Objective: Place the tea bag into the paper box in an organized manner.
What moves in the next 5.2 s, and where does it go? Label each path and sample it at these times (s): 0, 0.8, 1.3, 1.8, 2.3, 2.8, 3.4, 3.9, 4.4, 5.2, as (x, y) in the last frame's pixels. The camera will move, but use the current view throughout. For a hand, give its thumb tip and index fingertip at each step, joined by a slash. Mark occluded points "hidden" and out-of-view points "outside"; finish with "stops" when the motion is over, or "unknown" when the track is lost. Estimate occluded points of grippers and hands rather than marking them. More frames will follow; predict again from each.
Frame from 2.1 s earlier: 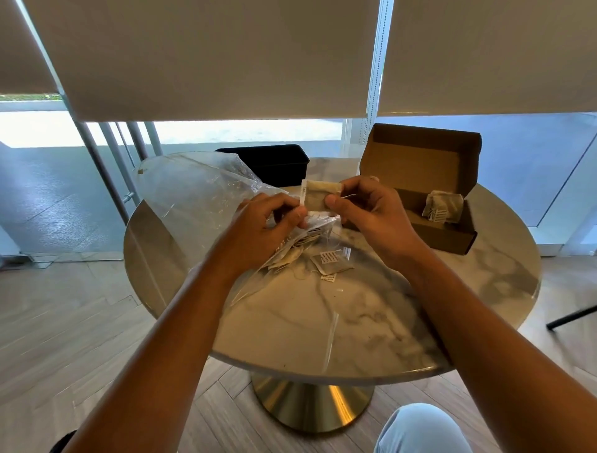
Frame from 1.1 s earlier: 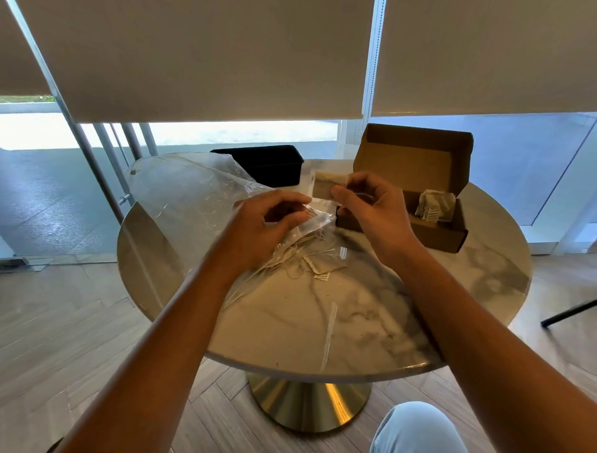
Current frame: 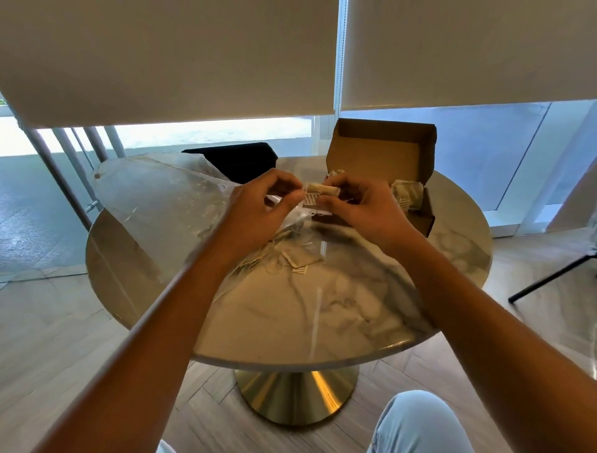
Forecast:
pale tea bag with tag: (321, 191) (408, 196) (403, 196) (402, 194) (404, 195) stops
pale tea bag with tag: (301, 256) (301, 256) (301, 256) (301, 256) (301, 256) (301, 256) (308, 256) (302, 213) (304, 193) (329, 152)
left hand: (300, 192)/(299, 183) (372, 211)/(372, 204) (371, 210)/(374, 201) (372, 209)/(375, 200) (321, 189)/(320, 183) (291, 230)/(287, 217) (316, 262)/(304, 245) (298, 211)/(299, 205) (293, 202)/(292, 190) (305, 221)/(310, 217)
right hand: (320, 198)/(320, 189) (407, 190)/(410, 191) (416, 195)/(409, 194) (401, 195)/(403, 197) (352, 180)/(351, 173) (301, 204)/(292, 197) (319, 201)/(311, 197) (310, 214)/(305, 206) (312, 198)/(312, 183) (337, 163)/(338, 153)

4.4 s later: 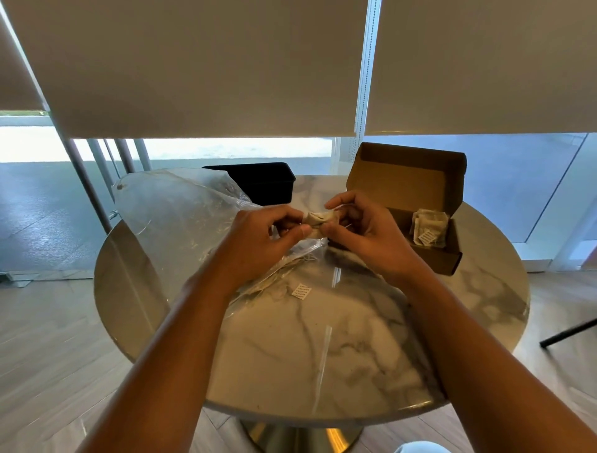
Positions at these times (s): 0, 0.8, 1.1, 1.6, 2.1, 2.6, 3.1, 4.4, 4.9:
pale tea bag with tag: (320, 219) (349, 178) (351, 180) (319, 222) (316, 227) (322, 222) (343, 229) hidden (430, 230)
left hand: (307, 229)/(306, 216) (319, 250)/(324, 246) (308, 226)/(312, 215) (307, 220)/(303, 205) (306, 219)/(300, 206) (305, 226)/(303, 211) (331, 226)/(329, 213) (356, 245)/(361, 225) (241, 277)/(243, 258)
right hand: (327, 225)/(328, 209) (356, 191)/(358, 181) (354, 192)/(361, 180) (319, 232)/(315, 219) (310, 245)/(308, 221) (318, 231)/(319, 217) (348, 225)/(344, 215) (413, 210)/(415, 208) (283, 253)/(278, 249)

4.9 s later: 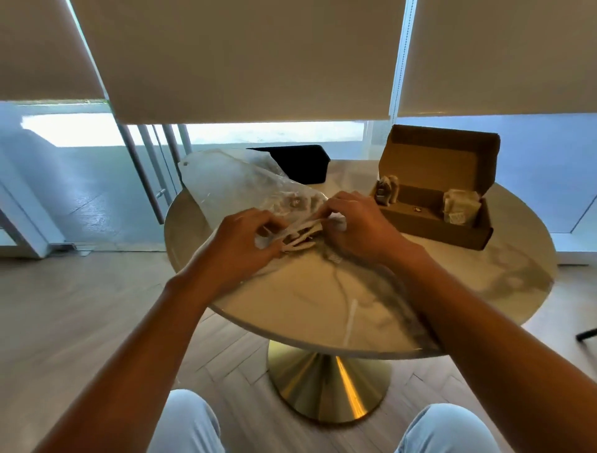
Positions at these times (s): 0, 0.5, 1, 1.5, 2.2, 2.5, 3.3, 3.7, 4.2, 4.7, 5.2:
clear plastic bag of tea bags: (252, 198) (256, 192) (253, 189) (254, 190) (261, 190) (254, 189) (268, 197) (268, 196) (260, 191) (263, 192) (266, 192)
dark tea bag with string: hidden hidden hidden hidden hidden hidden hidden hidden hidden (295, 222) (325, 190)
left hand: (286, 241)/(288, 226) (294, 206)/(294, 198) (277, 216)/(282, 212) (293, 220)/(289, 211) (272, 191)/(277, 175) (276, 211)/(282, 185) (265, 188)/(266, 188) (271, 228)/(276, 197) (287, 210)/(294, 203) (285, 221)/(287, 214) (291, 212)/(300, 206)
right hand: (320, 224)/(316, 221) (312, 221)/(315, 217) (305, 223)/(298, 212) (305, 211)/(302, 205) (305, 223)/(305, 219) (298, 221)/(297, 209) (329, 196)/(313, 200) (340, 221)/(317, 198) (311, 208)/(303, 200) (301, 230)/(300, 222) (328, 198)/(335, 194)

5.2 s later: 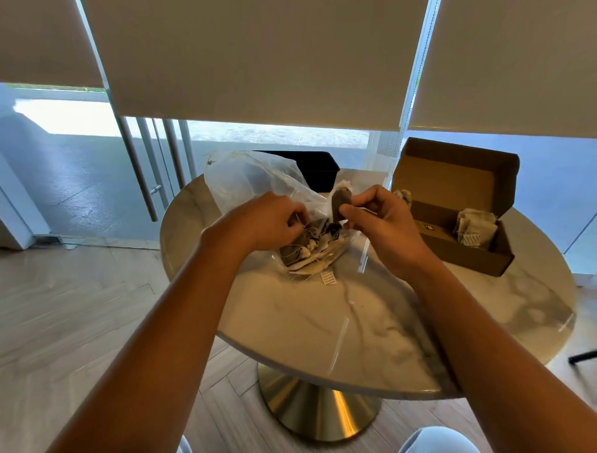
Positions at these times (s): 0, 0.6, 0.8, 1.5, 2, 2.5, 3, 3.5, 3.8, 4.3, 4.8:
dark tea bag with string: (340, 203) (354, 185) (343, 195) (354, 181) (370, 174) (318, 208) (327, 201) (364, 175) (351, 181) (338, 184) (330, 201)
left hand: (301, 223)/(310, 217) (307, 214)/(315, 205) (305, 207)/(310, 190) (307, 233)/(313, 225) (305, 222)/(314, 204) (308, 221)/(303, 201) (310, 214)/(313, 207) (308, 222)/(318, 218) (311, 219)/(316, 214) (324, 235)/(326, 228) (311, 205)/(314, 202)
right hand: (343, 212)/(351, 208) (362, 196)/(368, 192) (345, 209)/(357, 203) (357, 199)/(360, 190) (370, 191)/(373, 179) (329, 218)/(326, 208) (336, 211)/(338, 201) (366, 192)/(373, 181) (357, 198)/(360, 185) (348, 199)/(350, 186) (339, 209)/(338, 200)

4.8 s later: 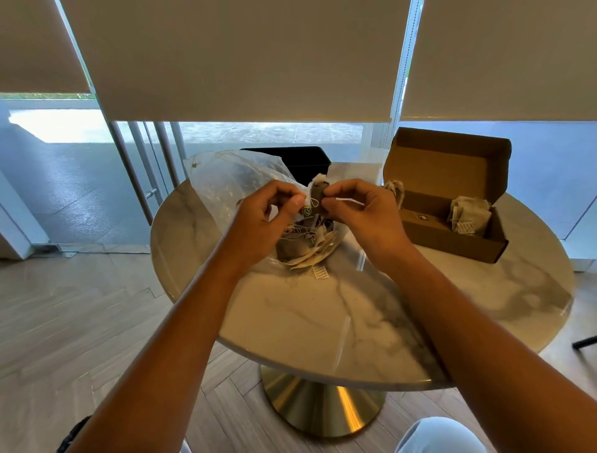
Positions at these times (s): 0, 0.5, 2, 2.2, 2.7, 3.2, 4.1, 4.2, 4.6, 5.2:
dark tea bag with string: (318, 194) (312, 197) (310, 202) (308, 201) (325, 185) (337, 170) (324, 188) (323, 189) (316, 193) (316, 194)
left hand: (299, 199)/(302, 196) (298, 200)/(301, 196) (294, 203)/(289, 193) (293, 202)/(290, 192) (296, 209)/(297, 202) (318, 214)/(318, 199) (301, 190)/(302, 182) (305, 195)/(303, 185) (302, 192)/(296, 180) (304, 205)/(301, 186)
right hand: (329, 202)/(327, 193) (310, 219)/(320, 203) (319, 211)/(320, 204) (320, 207)/(314, 201) (334, 192)/(334, 188) (347, 178)/(346, 169) (334, 195)/(334, 189) (333, 196)/(332, 190) (324, 200)/(325, 196) (325, 202)/(324, 198)

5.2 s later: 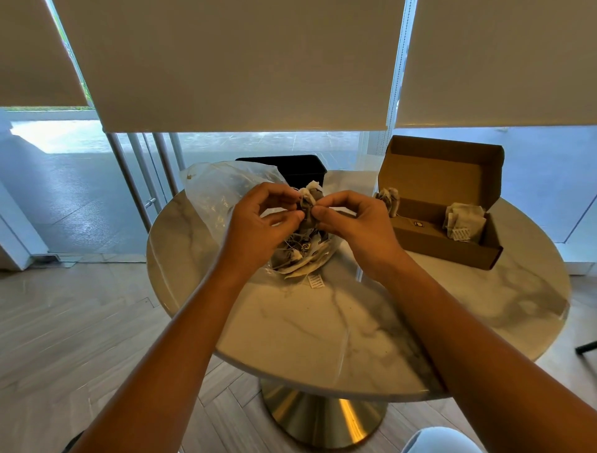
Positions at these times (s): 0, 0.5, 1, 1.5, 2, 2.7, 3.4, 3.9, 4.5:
dark tea bag with string: (309, 204) (307, 199) (337, 187) (389, 184) (385, 200) (384, 202) (384, 205) (384, 205) hidden
dark tea bag with string: hidden hidden hidden hidden hidden hidden (304, 243) (300, 225) (321, 196)
left hand: (298, 214)/(295, 196) (299, 208)/(288, 194) (305, 197)/(312, 190) (377, 219)/(376, 211) (374, 221)/(374, 216) (325, 209)/(323, 196) (298, 267)/(294, 250) (291, 220)/(292, 210) (309, 240)/(310, 225)
right hand: (319, 211)/(318, 207) (321, 208)/(318, 200) (339, 199)/(349, 176) (387, 189)/(391, 169) (380, 214)/(387, 204) (335, 192)/(335, 187) (322, 233)/(313, 230) (313, 229)/(308, 214) (328, 196)/(324, 186)

